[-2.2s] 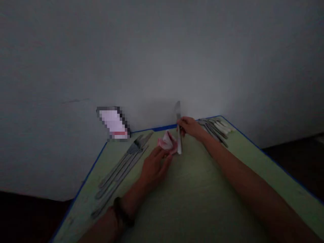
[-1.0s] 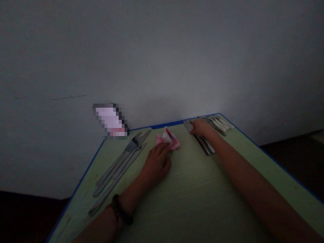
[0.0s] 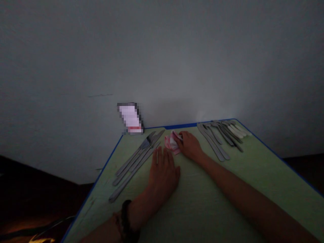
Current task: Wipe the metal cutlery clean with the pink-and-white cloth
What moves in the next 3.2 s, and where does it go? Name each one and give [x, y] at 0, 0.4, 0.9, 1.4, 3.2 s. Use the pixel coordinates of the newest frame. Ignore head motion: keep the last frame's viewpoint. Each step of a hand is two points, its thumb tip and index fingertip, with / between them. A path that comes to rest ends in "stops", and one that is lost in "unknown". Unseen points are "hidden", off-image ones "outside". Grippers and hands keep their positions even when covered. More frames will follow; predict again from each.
pink-and-white cloth: [172, 143] [173, 140] [176, 138] [190, 129] [178, 134]
metal table knife: [137, 169] [147, 164] [165, 159] [170, 155] [156, 132]
left hand: [176, 164]/[170, 150] [175, 161]/[172, 150] [160, 165]/[163, 166] [173, 156]/[172, 157] [167, 140]/[164, 146]
right hand: [175, 138]/[179, 136] [180, 135]/[182, 136] [180, 136]/[182, 132] [193, 129]/[189, 128] [183, 130]/[181, 130]

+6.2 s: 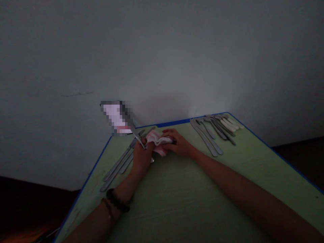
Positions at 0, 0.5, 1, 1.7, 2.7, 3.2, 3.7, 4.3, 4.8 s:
pink-and-white cloth: [158, 142] [158, 138] [164, 137] hidden [178, 131] [179, 131] [174, 134] stops
metal table knife: [138, 136] [138, 137] [139, 133] [165, 137] [171, 146] [172, 146] [169, 148] [173, 146] [170, 145]
left hand: [153, 142]/[149, 144] [157, 140]/[149, 143] [156, 140]/[152, 142] [165, 145]/[167, 153] [170, 152]/[172, 158] [170, 153]/[172, 150] [166, 152]/[162, 151] [171, 156]/[172, 152] [169, 154]/[171, 155]
right hand: [163, 148]/[160, 139] [164, 141]/[161, 137] [168, 135]/[169, 132] unknown

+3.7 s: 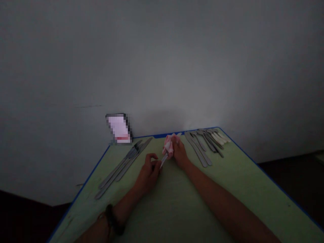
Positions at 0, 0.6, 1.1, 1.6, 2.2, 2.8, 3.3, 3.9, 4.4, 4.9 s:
metal table knife: [165, 159] [168, 158] [166, 156] [165, 154] [164, 157] [165, 152] [165, 154] stops
left hand: [161, 163]/[158, 161] [166, 166]/[167, 163] [164, 165]/[166, 166] [164, 163]/[165, 165] [164, 164]/[166, 166] [164, 163]/[165, 161] [164, 165]/[165, 163] [165, 168]/[166, 169] [165, 169]/[166, 171] [165, 170]/[167, 171]
right hand: [174, 139]/[170, 143] [174, 135]/[172, 136] [175, 134]/[170, 138] [169, 137]/[163, 142] [168, 138]/[163, 143] [174, 134]/[169, 137] [173, 134]/[167, 137] stops

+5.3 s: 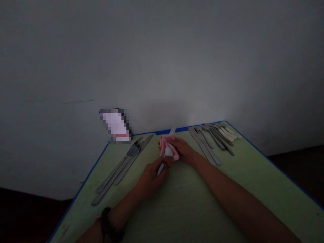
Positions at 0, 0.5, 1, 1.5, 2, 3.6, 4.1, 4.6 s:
pink-and-white cloth: [169, 147] [176, 139] [172, 142] [177, 138] [176, 139] [178, 137] [172, 142] [175, 140]
metal table knife: [166, 151] [171, 155] [168, 147] [169, 148] [169, 149] [171, 148] [167, 146] [168, 148]
left hand: [167, 167]/[169, 168] [166, 178]/[171, 182] [165, 162]/[166, 158] [164, 163]/[164, 155] [162, 162]/[164, 154] [163, 161]/[167, 157] [160, 158]/[164, 156] [163, 158]/[166, 161]
right hand: [168, 138]/[163, 142] [180, 129]/[175, 130] [175, 131]/[168, 135] [182, 127]/[177, 129] [182, 128]/[175, 131] [186, 127]/[178, 129] [177, 131]/[170, 135] unknown

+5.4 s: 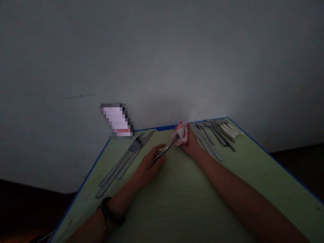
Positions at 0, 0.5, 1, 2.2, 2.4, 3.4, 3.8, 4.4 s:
pink-and-white cloth: [181, 133] [182, 134] [180, 135] [169, 153] [168, 151] [169, 146] [177, 135] [173, 137]
metal table knife: [171, 144] [174, 145] [176, 144] [167, 137] [168, 136] [169, 137] [171, 146] [169, 145]
left hand: [165, 157]/[166, 147] [164, 155]/[170, 151] [170, 163]/[172, 166] [166, 158]/[163, 168] [166, 157]/[164, 165] [167, 155]/[168, 161] [169, 161]/[172, 159] [165, 159]/[167, 149]
right hand: [187, 123]/[180, 124] [189, 123]/[181, 126] [184, 124]/[179, 127] [162, 145]/[165, 151] [163, 143]/[165, 149] [167, 138]/[165, 142] [180, 124]/[175, 127] [179, 124]/[173, 130]

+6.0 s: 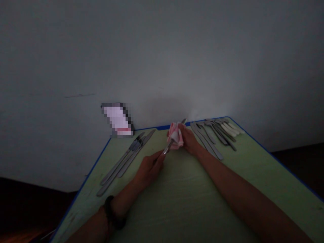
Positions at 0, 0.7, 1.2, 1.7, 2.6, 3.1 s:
pink-and-white cloth: [175, 136] [175, 138] [170, 152] [172, 145] [169, 150] [169, 151]
metal table knife: [171, 142] [175, 138] [171, 132] [177, 129] [170, 129] [170, 129]
left hand: [165, 156]/[169, 154] [169, 160]/[169, 169] [165, 153]/[166, 162] [163, 151]/[164, 156] [163, 151]/[163, 159] [164, 151]/[163, 160]
right hand: [178, 127]/[171, 134] [175, 129]/[172, 135] [164, 147]/[168, 149] [169, 137]/[169, 142] [162, 147]/[166, 148] [164, 143]/[168, 150]

